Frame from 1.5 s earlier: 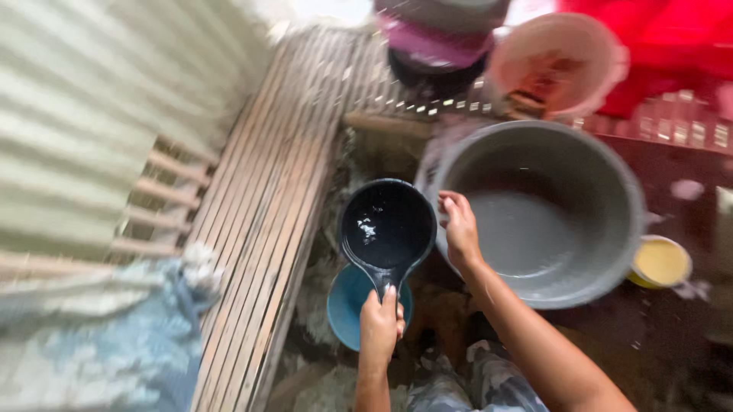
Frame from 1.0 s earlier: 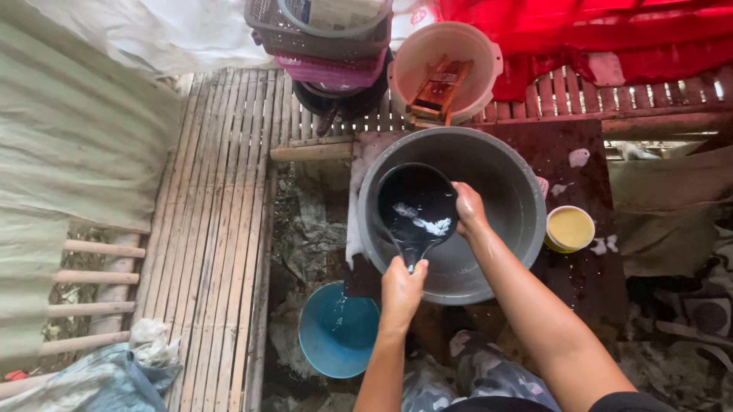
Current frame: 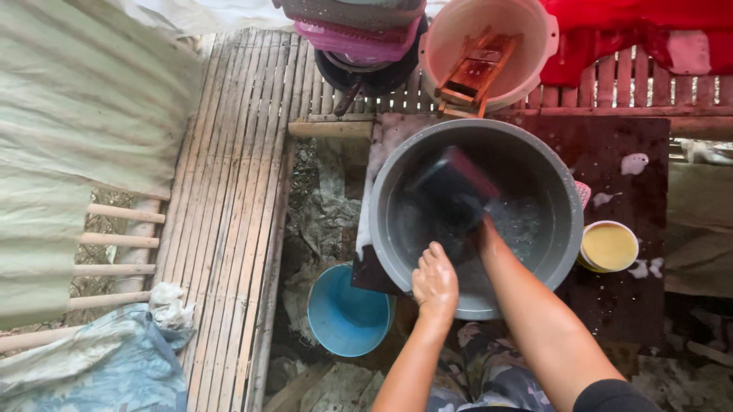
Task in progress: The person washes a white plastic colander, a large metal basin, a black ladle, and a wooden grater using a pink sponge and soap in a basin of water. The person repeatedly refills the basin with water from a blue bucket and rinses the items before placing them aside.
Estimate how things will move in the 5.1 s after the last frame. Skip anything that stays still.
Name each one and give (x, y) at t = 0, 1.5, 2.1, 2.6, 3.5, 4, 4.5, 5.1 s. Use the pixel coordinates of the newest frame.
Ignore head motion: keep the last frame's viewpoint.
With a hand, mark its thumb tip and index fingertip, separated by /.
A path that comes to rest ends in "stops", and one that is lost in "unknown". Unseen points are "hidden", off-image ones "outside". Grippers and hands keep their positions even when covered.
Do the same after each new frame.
black plastic water ladle: (454, 189) (343, 308) (355, 303) (345, 290) (292, 281) (425, 224) (439, 219) (453, 212)
left hand: (438, 254)/(432, 245) (373, 314)/(374, 311) (375, 296)/(374, 307) (363, 295)/(365, 298) (330, 327)/(338, 330) (429, 289)/(431, 295) (449, 282)/(443, 278) (468, 286)/(445, 259)
right hand: (463, 191)/(456, 200) (353, 292)/(352, 283) (362, 285)/(364, 278) (356, 277)/(356, 274) (347, 235)/(336, 229) (466, 190)/(455, 192) (485, 201)/(475, 200) (457, 240)/(443, 245)

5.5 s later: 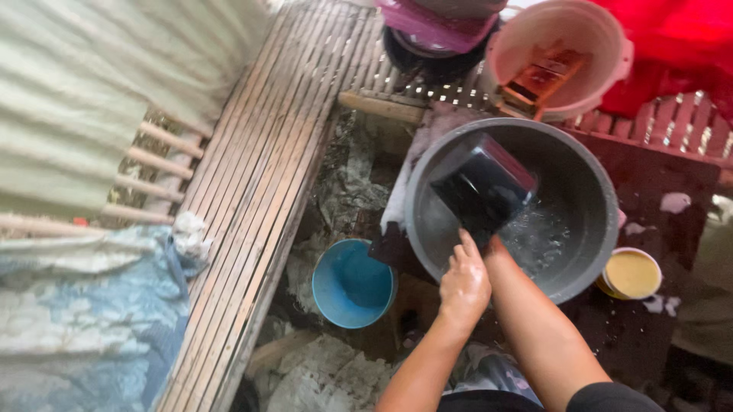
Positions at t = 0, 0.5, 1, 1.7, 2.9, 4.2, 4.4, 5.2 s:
black plastic water ladle: (484, 187) (302, 240) (340, 278) (379, 258) (355, 288) (559, 234) (561, 227) (528, 195)
left hand: (475, 266)/(457, 230) (335, 275)/(331, 279) (352, 289)/(353, 290) (351, 292)/(352, 293) (316, 288)/(311, 278) (505, 219)/(505, 211) (504, 214)/(503, 202) (524, 226)/(517, 213)
right hand: (468, 207)/(455, 211) (324, 242)/(326, 254) (346, 288)/(353, 276) (381, 287)/(378, 273) (360, 333)/(356, 322) (558, 309)/(563, 312) (563, 302)/(574, 302) (576, 281)/(582, 264)

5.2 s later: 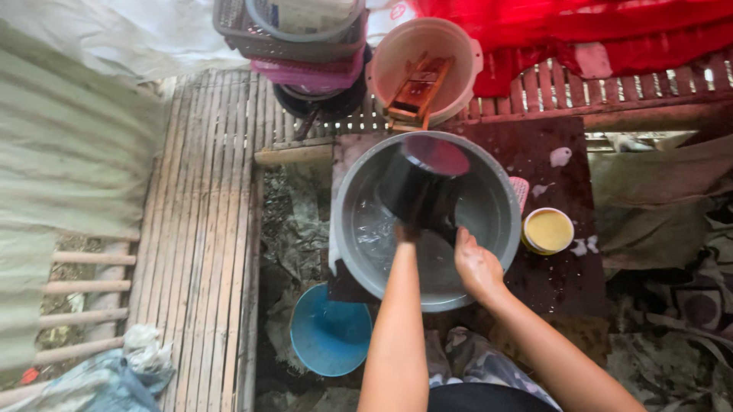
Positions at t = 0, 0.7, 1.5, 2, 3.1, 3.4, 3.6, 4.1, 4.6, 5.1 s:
black plastic water ladle: (421, 181) (272, 224) (321, 324) stops
wooden grater: (419, 89) (419, 89) (419, 89) (419, 89) (419, 89) (416, 120) (421, 123) (412, 158) (396, 227) (406, 233)
left hand: (422, 210)/(416, 199) (285, 274)/(272, 265) (303, 325)/(302, 328) (279, 302)/(282, 291) (409, 216)/(411, 219) (408, 217)/(410, 215) (405, 215)/(409, 214) (380, 173)/(384, 165) (396, 231)/(387, 218) (386, 210)/(379, 206)
right hand: (464, 247)/(466, 230) (314, 309)/(313, 291) (313, 332)/(312, 324) (282, 313)/(273, 313) (400, 161)/(402, 158) (412, 137)/(424, 140) (427, 140)/(432, 146) (437, 216)/(438, 206) (458, 227)/(457, 227) (450, 217)/(446, 215)

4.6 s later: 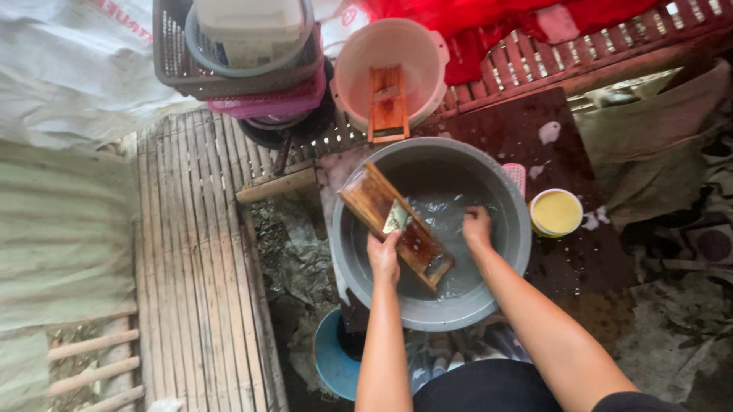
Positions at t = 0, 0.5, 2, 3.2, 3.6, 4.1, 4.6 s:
wooden grater: (396, 225) (408, 228) (420, 241) (387, 205) (385, 213) (389, 201) (370, 176)
left hand: (398, 231)/(384, 219) (381, 211)/(373, 207) (391, 201)/(386, 189) (358, 194)/(332, 180) (351, 216)/(334, 203) (351, 191)/(343, 179) (351, 186)/(351, 177)
right hand: (462, 208)/(460, 207) (451, 201)/(446, 199) (453, 196)/(445, 194) (429, 228)/(420, 210) (429, 197)/(420, 201) (464, 204)/(460, 200) (388, 187)/(371, 187)

